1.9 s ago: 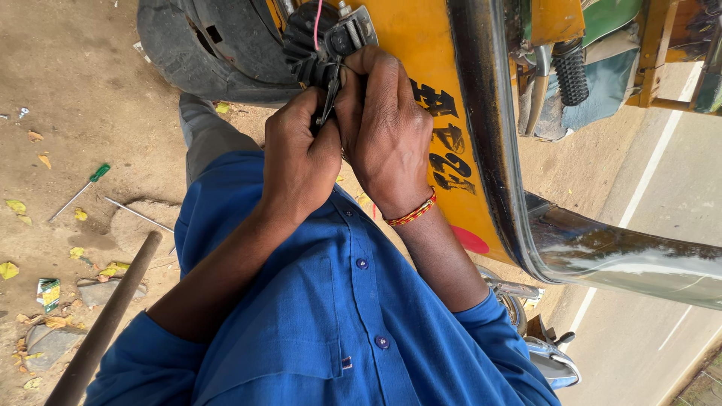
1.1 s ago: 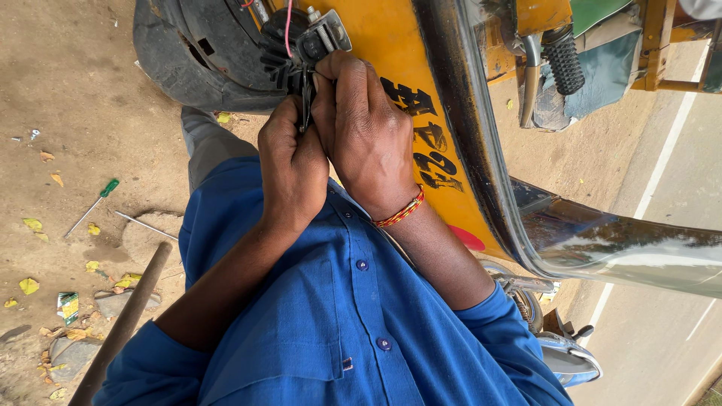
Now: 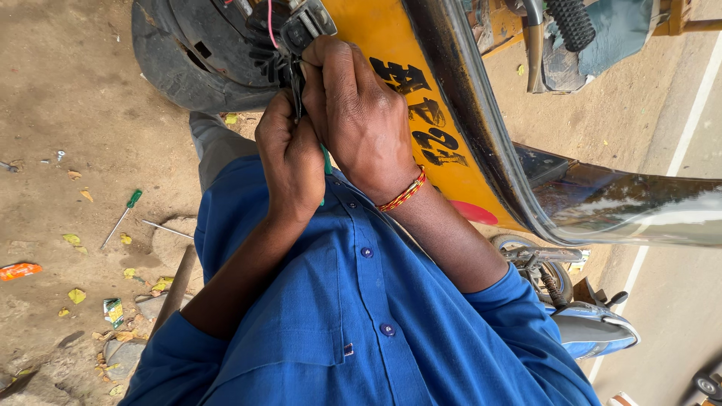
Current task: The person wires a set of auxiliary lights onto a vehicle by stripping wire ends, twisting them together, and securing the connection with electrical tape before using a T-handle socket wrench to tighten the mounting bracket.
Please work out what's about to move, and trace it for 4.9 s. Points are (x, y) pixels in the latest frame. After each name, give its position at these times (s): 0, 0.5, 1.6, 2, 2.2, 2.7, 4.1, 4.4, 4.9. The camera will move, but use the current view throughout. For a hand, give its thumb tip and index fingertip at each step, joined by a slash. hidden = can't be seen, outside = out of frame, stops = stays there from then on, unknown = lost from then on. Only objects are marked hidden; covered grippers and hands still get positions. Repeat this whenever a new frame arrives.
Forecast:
green-handled wire stripper: (297, 99) (293, 99) (313, 112) (319, 110) (309, 127) (161, 127) (397, 63) (401, 88) (401, 70)
thin black wire: (300, 61) (296, 60) (326, 71) (331, 70) (332, 69) hidden (416, 127) (425, 98) (412, 130)
left hand: (307, 117)/(313, 122) (301, 116)/(310, 118) (331, 124)/(329, 121) (330, 125)/(329, 127) (319, 153)/(326, 137) (205, 129)/(198, 107) (416, 87)/(406, 83) (413, 117)/(408, 109) (421, 93)/(413, 95)
right hand: (304, 72)/(316, 56) (298, 69)/(309, 54) (334, 80)/(341, 62) (340, 80)/(350, 65) (346, 80)/(352, 65) (396, 121)/(413, 122) (433, 144)/(442, 125) (425, 115)/(423, 90) (445, 142)/(434, 136)

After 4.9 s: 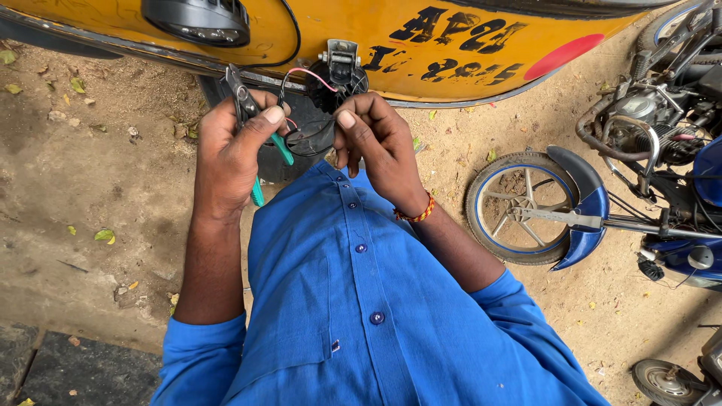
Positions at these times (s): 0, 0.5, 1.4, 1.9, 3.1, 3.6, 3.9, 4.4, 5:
green-handled wire stripper: (250, 118) (266, 135) (262, 142) (291, 154) (279, 173) (291, 150) (282, 151) (193, 193) (245, 124)
thin black wire: (310, 138) (341, 143) (318, 138) (306, 126) (302, 132) (303, 131) (302, 129) (317, 160) (296, 150)
left hand: (280, 114)/(285, 116) (313, 114)/(296, 108) (306, 138)/(301, 125) (294, 159)/(289, 116) (282, 140)/(272, 115) (301, 138)/(280, 130) (288, 135)/(268, 134) (202, 196)/(195, 193) (233, 110)/(232, 106)
right hand: (346, 116)/(340, 117) (385, 98)/(373, 93) (335, 142)/(329, 134) (319, 142)/(314, 131) (317, 148)/(314, 133) (304, 150)/(305, 137) (303, 152)/(299, 137) (316, 143)/(312, 141) (317, 133)/(312, 125)

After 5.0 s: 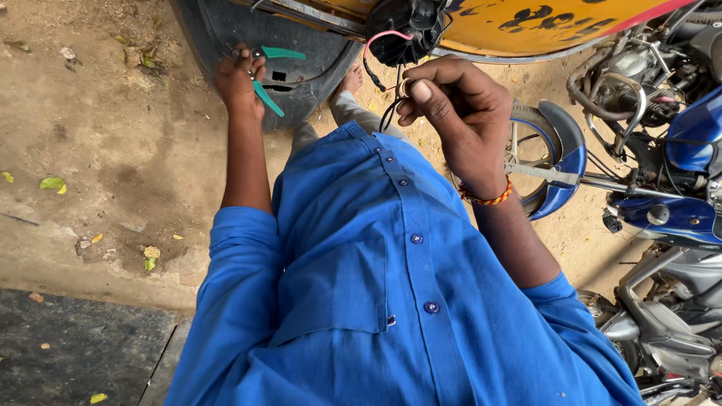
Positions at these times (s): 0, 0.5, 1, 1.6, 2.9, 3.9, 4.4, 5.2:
green-handled wire stripper: (263, 70) (273, 50) (322, 60) stops
thin black wire: (389, 113) (367, 120) (387, 114) (399, 115) (402, 115) (412, 111) (399, 109) (411, 109)
left hand: (251, 52)/(249, 46) (270, 35)/(235, 24) (376, 130)/(354, 82) (403, 107)/(388, 104) (394, 116)/(377, 122) (410, 109)/(418, 102) (390, 101)/(364, 113) (406, 118)/(405, 99)
right hand: (420, 95)/(412, 84) (417, 93)/(408, 88) (402, 102)/(403, 93) (404, 120)/(409, 107) (414, 117)/(419, 102) (417, 116)/(422, 102) (410, 118)/(418, 104) (417, 115)/(421, 106)

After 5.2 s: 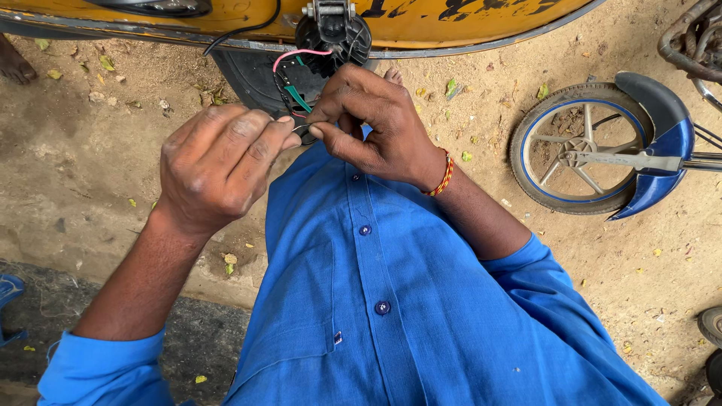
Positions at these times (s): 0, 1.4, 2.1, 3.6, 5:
thin black wire: (302, 130) (341, 127) (343, 127) (349, 80) (341, 101)
left hand: (299, 139)/(287, 123) (322, 82)/(317, 64) (317, 77)/(313, 60) (341, 72)/(339, 63) (313, 48)/(296, 51)
right hand: (315, 133)/(319, 123) (339, 83)/(356, 92) (331, 81)/(342, 83) (352, 73)/(356, 59) (338, 74)/(332, 67)

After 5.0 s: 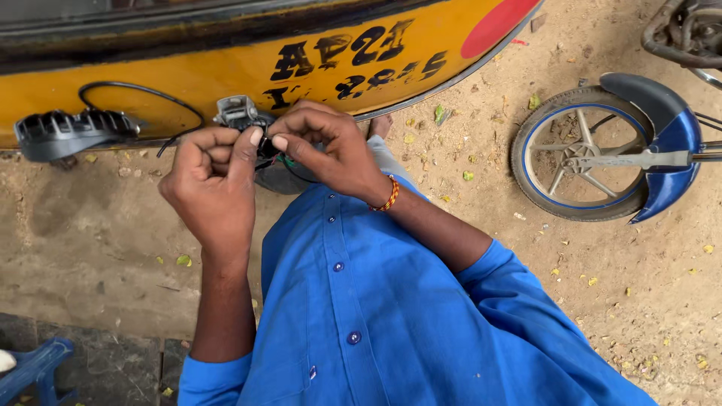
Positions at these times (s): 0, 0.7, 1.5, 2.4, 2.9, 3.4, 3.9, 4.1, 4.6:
thin black wire: (287, 165) (286, 155) (281, 142) (275, 140) (276, 141) (295, 154) (289, 146) stops
left hand: (250, 130)/(238, 134) (267, 143)/(262, 130) (269, 144)/(263, 138) (241, 138)/(240, 146) (272, 149)/(263, 139) (284, 149)/(267, 147) (293, 160)/(276, 144) (288, 151)/(276, 139) (283, 148)/(273, 144)
right hand: (280, 143)/(276, 137) (284, 138)/(279, 126) (289, 137)/(282, 125) (287, 144)/(280, 129) (288, 145)/(282, 129) (297, 141)/(295, 133) (298, 143)/(297, 134) (300, 144)/(298, 136) (300, 157)/(297, 141)

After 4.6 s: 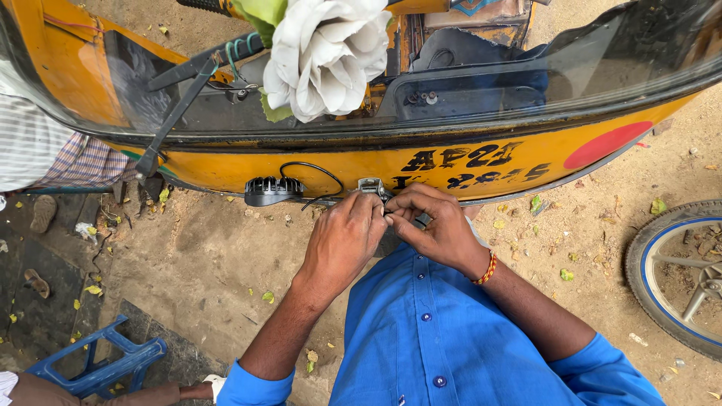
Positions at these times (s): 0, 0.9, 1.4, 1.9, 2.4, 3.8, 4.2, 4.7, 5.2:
thin black wire: (386, 214) (390, 213) (389, 228) (386, 229) (374, 209) (378, 218) stops
left hand: (381, 213)/(374, 209) (386, 211)/(374, 209) (367, 208)/(367, 193) (375, 211)/(372, 203) (369, 210)/(360, 191) (361, 218)/(360, 212) stops
right hand: (392, 222)/(392, 209) (393, 218)/(401, 216) (383, 215)/(388, 208) (386, 214)/(382, 202) (377, 210)/(380, 200) (380, 212)/(376, 201) stops

